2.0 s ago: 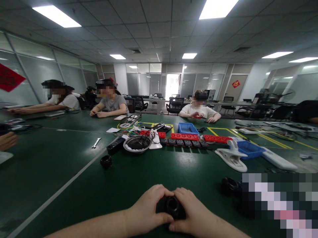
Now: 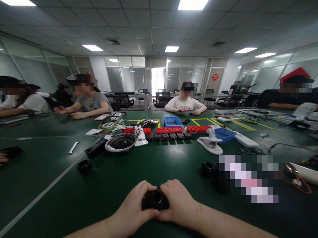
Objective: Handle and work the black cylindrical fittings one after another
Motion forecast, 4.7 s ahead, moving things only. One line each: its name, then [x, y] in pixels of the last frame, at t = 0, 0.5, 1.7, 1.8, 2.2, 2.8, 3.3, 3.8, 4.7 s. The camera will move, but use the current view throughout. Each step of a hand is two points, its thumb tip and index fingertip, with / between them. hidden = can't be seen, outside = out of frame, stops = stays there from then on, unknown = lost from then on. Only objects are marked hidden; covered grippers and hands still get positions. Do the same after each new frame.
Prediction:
right hand: [156, 220]/[162, 200] [164, 217]/[164, 203] [156, 224]/[158, 195] [160, 221]/[159, 200] [155, 221]/[163, 199] [163, 219]/[163, 201] [162, 216]/[160, 200] [156, 221]/[162, 201] [154, 212]/[161, 198]

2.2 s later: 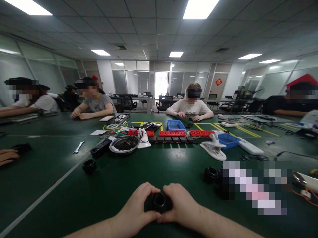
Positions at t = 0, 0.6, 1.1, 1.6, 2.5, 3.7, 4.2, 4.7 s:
right hand: [157, 225]/[165, 202] [165, 223]/[165, 205] [164, 220]/[162, 203] [158, 224]/[164, 204] [156, 215]/[164, 202] [156, 215]/[156, 191] unknown

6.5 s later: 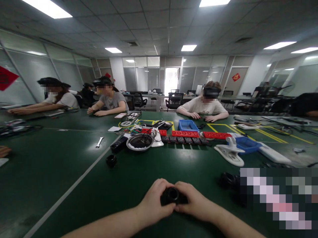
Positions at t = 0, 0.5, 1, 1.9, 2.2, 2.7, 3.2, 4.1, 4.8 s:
black cylindrical fitting: [173, 196] [172, 196] [174, 197] [178, 197] [177, 197] [177, 202] [175, 200] [175, 197] [174, 197]
left hand: [172, 208]/[176, 193] [172, 206]/[173, 190] [174, 210]/[176, 190] [177, 204]/[177, 191] [177, 206]/[176, 190] [176, 214]/[181, 196] [176, 213]/[174, 195] [178, 209]/[174, 192] [177, 209]/[174, 193]
right hand: [177, 213]/[173, 200] [173, 206]/[174, 197] [176, 209]/[172, 197] [177, 212]/[173, 190] [177, 210]/[179, 198] [183, 214]/[179, 202] [174, 225]/[173, 193] [174, 210]/[176, 193] [176, 207]/[178, 201]

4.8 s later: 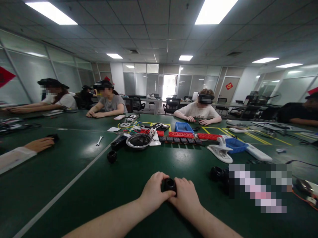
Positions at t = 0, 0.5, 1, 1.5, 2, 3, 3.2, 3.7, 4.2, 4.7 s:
black cylindrical fitting: [169, 185] [171, 189] [170, 189] [170, 185] [172, 192] [171, 188] stops
left hand: [172, 194]/[169, 181] [173, 200]/[171, 184] [170, 200]/[173, 182] [172, 194]/[170, 181] [174, 207]/[173, 190] [173, 199]/[172, 185] [172, 202]/[173, 185] [172, 197]/[171, 183] [173, 198]/[170, 184] [172, 197]/[173, 185]
right hand: [171, 193]/[173, 189] [170, 203]/[174, 192] [176, 201]/[173, 192] [170, 201]/[171, 185] [174, 211]/[175, 198] [171, 204]/[170, 187] [176, 203]/[172, 193] [170, 200]/[172, 187] [171, 204]/[175, 190] [177, 203]/[174, 192]

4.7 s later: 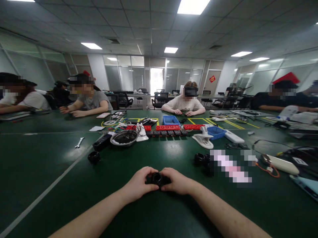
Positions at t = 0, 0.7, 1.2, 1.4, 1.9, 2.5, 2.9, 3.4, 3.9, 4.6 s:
left hand: [157, 187]/[159, 175] [157, 185]/[160, 174] [158, 181]/[157, 173] [157, 183]/[159, 172] [158, 180]/[156, 173] [159, 185]/[158, 175] [156, 183]/[157, 167] [156, 186]/[159, 173] stops
right hand: [163, 192]/[160, 182] [161, 192]/[157, 178] [154, 188]/[161, 178] [159, 188]/[158, 177] [155, 185]/[159, 175] [159, 192]/[159, 180] [159, 192]/[155, 171] [162, 188]/[161, 180] [158, 188]/[154, 176] [159, 190]/[155, 176]

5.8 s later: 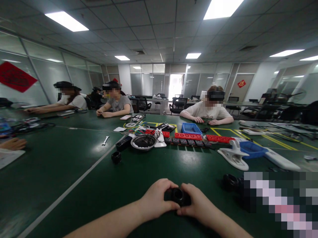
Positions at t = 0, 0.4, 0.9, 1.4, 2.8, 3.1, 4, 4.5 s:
left hand: [178, 209]/[178, 192] [175, 205]/[178, 192] [177, 202]/[175, 191] [176, 205]/[180, 192] [177, 208]/[181, 192] [177, 207]/[177, 192] [176, 204]/[179, 187] [177, 209]/[178, 191]
right hand: [178, 214]/[181, 199] [180, 215]/[174, 196] [174, 206]/[180, 196] [181, 214]/[180, 198] [183, 214]/[179, 201] [175, 209]/[181, 198] [177, 211]/[175, 191] [179, 213]/[180, 199]

